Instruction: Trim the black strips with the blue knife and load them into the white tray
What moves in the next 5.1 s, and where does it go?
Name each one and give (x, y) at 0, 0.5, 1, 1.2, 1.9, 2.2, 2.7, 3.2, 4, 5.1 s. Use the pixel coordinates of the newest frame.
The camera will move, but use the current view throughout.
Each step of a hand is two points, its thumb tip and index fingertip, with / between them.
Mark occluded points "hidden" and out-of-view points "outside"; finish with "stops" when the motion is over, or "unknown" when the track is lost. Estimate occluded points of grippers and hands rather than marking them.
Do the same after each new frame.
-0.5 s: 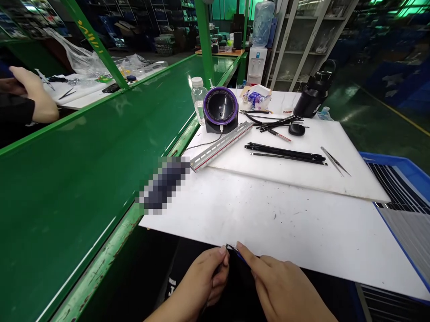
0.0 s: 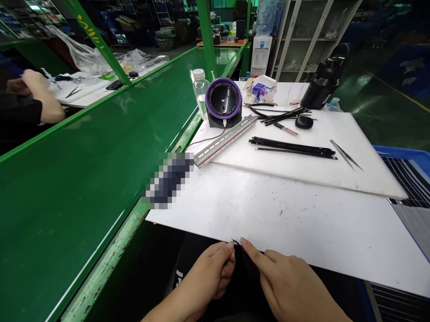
blue utility knife: (241, 246) (260, 262) (241, 247) (240, 246) (262, 263) (240, 244) (261, 263) (241, 245) (241, 246) (256, 266)
thin black strip: (232, 244) (231, 245) (202, 296) (203, 294) (204, 296) (203, 297) (204, 296) (204, 301) (206, 298) (205, 297)
right hand: (267, 272)/(241, 241) (270, 280)/(242, 245) (267, 284)/(243, 245) (266, 281)/(242, 243) (268, 283)/(242, 242) (268, 280)/(243, 242) (267, 282)/(242, 242) (267, 280)/(243, 243) (268, 283)/(243, 242) (263, 291)/(242, 243)

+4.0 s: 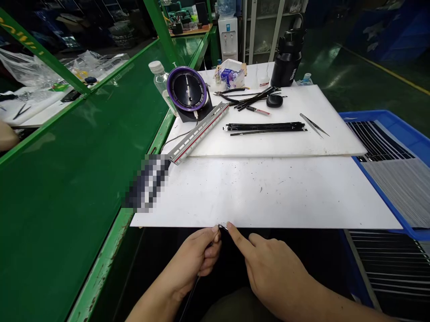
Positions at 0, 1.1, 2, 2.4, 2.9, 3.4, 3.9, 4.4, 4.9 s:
blue utility knife: (226, 230) (243, 243) (246, 243) (226, 228) (221, 231) (222, 229) (239, 241) stops
thin black strip: (196, 283) (195, 282) (197, 287) (199, 258) (214, 229) stops
left hand: (219, 226)/(216, 242) (217, 227)/(214, 242) (217, 229)/(216, 244) (210, 228)/(216, 245) (214, 229)/(212, 246) (216, 228)/(213, 245) stops
right hand: (254, 255)/(228, 226) (252, 264)/(227, 227) (252, 259)/(229, 226) (253, 255)/(229, 223) (248, 256)/(223, 224) (248, 255)/(223, 223) (245, 260)/(222, 225) (248, 256)/(224, 224) (245, 261)/(224, 225)

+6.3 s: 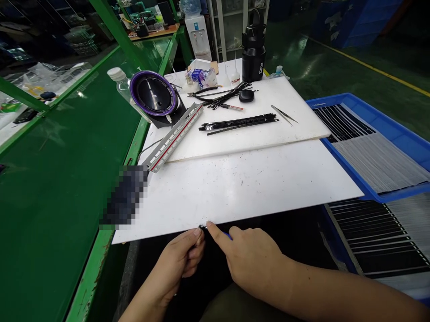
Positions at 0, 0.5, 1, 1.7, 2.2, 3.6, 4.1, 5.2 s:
blue utility knife: (228, 236) (208, 225) (227, 233) (229, 234) (229, 237) (212, 230) (206, 228) (226, 235)
thin black strip: (201, 228) (200, 227) (201, 228) (201, 228) (201, 228) (184, 281) (201, 229) (201, 229)

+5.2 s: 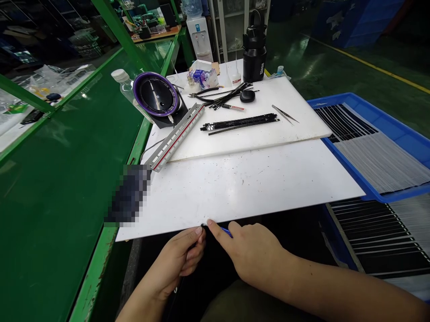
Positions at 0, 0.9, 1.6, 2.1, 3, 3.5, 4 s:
blue utility knife: (227, 233) (204, 224) (226, 232) (238, 199) (265, 174) stops
thin black strip: (202, 227) (187, 256) (188, 255) (186, 249) (202, 249) (220, 235) (221, 210)
left hand: (203, 228)/(200, 244) (200, 226)/(199, 243) (200, 227)/(199, 244) (190, 233)/(189, 251) (204, 221)/(223, 227) (232, 238)/(238, 235) (182, 249)/(189, 241)
right hand: (236, 248)/(209, 221) (234, 248)/(207, 220) (232, 249)/(208, 221) (248, 218)/(232, 185) (251, 198)/(235, 192) (224, 230)/(219, 233) (275, 181)/(268, 181)

